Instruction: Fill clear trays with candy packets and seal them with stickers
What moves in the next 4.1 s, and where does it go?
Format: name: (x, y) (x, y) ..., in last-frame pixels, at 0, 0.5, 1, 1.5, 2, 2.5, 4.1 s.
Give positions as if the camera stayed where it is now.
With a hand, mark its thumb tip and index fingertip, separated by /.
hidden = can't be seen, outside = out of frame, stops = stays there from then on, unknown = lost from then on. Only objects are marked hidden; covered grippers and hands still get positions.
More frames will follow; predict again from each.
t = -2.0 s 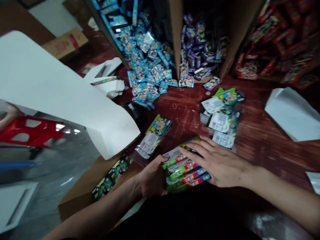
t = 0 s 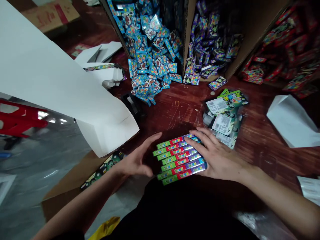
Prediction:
stack of filled candy packs: (181, 162) (179, 155) (125, 126) (95, 124) (101, 126) (110, 119) (110, 119)
white display box: (82, 100) (82, 100) (84, 107) (91, 105) (81, 108) (103, 108) (103, 108)
green printed clear tray pack: hidden hidden hidden hidden hidden (226, 117) (217, 154)
left hand: (157, 179)/(162, 138) (174, 178)/(152, 140) (125, 153)/(125, 145) (129, 153)/(130, 146) (122, 154)/(129, 146) (136, 141)/(137, 134) (227, 159)/(227, 153)
right hand: (194, 169)/(187, 139) (192, 163)/(176, 135) (125, 141)/(89, 99) (108, 132)/(83, 110) (110, 130)/(99, 111) (192, 129)/(205, 107) (243, 152)/(242, 154)

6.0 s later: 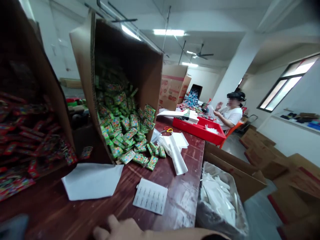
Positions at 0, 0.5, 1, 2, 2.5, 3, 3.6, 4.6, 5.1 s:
purple candy packet: hidden outside outside outside (129, 237) (129, 237) (129, 237) outside outside
red candy packet: hidden hidden hidden hidden hidden (149, 215) (159, 233) outside hidden
green candy packet: hidden hidden hidden hidden (155, 160) (168, 169) (177, 230) (167, 228) (167, 227)

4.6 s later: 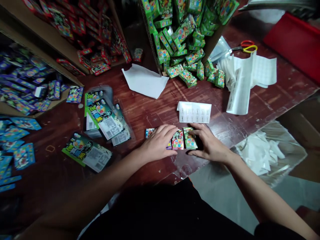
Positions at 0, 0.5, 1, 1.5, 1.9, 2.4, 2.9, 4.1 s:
green printed clear tray pack: (87, 153) (93, 155) (125, 172) (135, 168) (136, 164) (135, 162) (138, 164) (145, 158)
blue candy packet: (150, 133) (147, 143) (146, 147) (150, 162) hidden hidden hidden hidden
purple candy packet: (161, 140) (162, 147) (161, 148) (161, 151) (161, 154) (163, 160) (161, 157) hidden
red candy packet: (178, 139) hidden hidden hidden hidden hidden hidden (167, 153)
green candy packet: (190, 138) (189, 137) (189, 137) hidden hidden hidden hidden (179, 152)
left hand: (178, 153)/(180, 129) (72, 170)/(102, 154) (128, 186)/(125, 161) (136, 182)/(135, 157) (140, 176)/(139, 151) (140, 175)/(140, 150) (143, 174)/(145, 150) (151, 170)/(150, 145)
right hand: (191, 154)/(190, 134) (159, 163)/(149, 140) (152, 157)/(150, 142) (163, 180)/(150, 147) (168, 163)/(160, 150) (170, 170)/(161, 157) (167, 167)/(158, 154) (172, 163)/(163, 146)

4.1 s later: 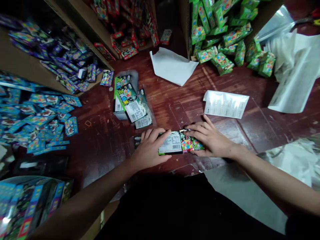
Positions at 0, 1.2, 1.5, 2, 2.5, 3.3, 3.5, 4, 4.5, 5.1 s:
green printed clear tray pack: (162, 143) (167, 142) (168, 138) (168, 135) (173, 146) (174, 146) (175, 149) (175, 150) (176, 152) (174, 138)
green candy packet: (198, 143) (192, 139) (192, 129) (188, 128) hidden hidden hidden hidden hidden hidden
white sticker sheet: (226, 105) (226, 105) (226, 105) (226, 105) (226, 105) (226, 105) (226, 105) (226, 105) (226, 105) (219, 101)
left hand: (168, 155)/(170, 131) (175, 151)/(177, 129) (174, 147)/(172, 124) (176, 143)/(169, 121) (167, 134)/(162, 116) (167, 121)/(169, 121) (170, 123)/(169, 123) (169, 129)/(167, 125) (171, 127)/(172, 125) (199, 107)/(200, 85)
right hand: (191, 152)/(183, 134) (199, 150)/(190, 127) (199, 141)/(196, 117) (195, 138)/(182, 118) (177, 124)/(174, 117) (180, 126)/(177, 120) (181, 122)/(180, 123) (180, 126)/(178, 125) (184, 132)/(182, 126) (228, 102)/(230, 92)

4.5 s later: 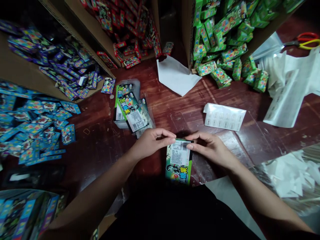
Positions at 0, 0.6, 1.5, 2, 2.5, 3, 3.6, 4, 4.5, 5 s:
green printed clear tray pack: (178, 162) (176, 148) stops
white sticker sheet: (225, 117) (220, 113) (217, 114) (218, 114) (213, 115) (219, 110) (214, 114) stops
left hand: (176, 139)/(176, 137) (202, 120)/(204, 99) (212, 96)/(205, 104) (210, 96)/(200, 106) (216, 124)/(220, 121) (208, 91)/(204, 81) (210, 118)/(215, 115) (210, 100)/(208, 101) (217, 114)/(215, 114) (216, 118)/(217, 117)
right hand: (188, 145)/(186, 139) (230, 115)/(231, 106) (236, 104)/(233, 112) (237, 104)/(231, 113) (220, 109)/(220, 109) (226, 103)/(224, 110) (225, 109)/(225, 111) (232, 109)/(230, 111) (225, 106)/(225, 105) (231, 101)/(231, 95)

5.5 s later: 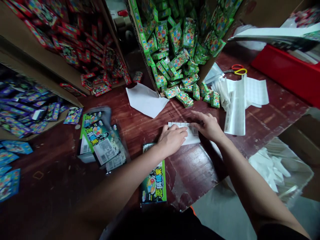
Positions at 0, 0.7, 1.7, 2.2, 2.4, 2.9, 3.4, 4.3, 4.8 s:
green printed clear tray pack: (154, 177) (156, 189) (157, 164) (158, 147) (153, 166) (143, 212) (136, 220) (140, 224) (125, 239)
left hand: (185, 139)/(187, 138) (148, 161)/(152, 162) unknown
right hand: (193, 123)/(192, 112) (163, 154)/(162, 133) (155, 167)/(149, 143) (159, 169)/(180, 129) (141, 178)/(161, 130) (147, 193)/(159, 153) (147, 190)/(157, 155) (147, 198)/(147, 190) (129, 191)/(125, 187)

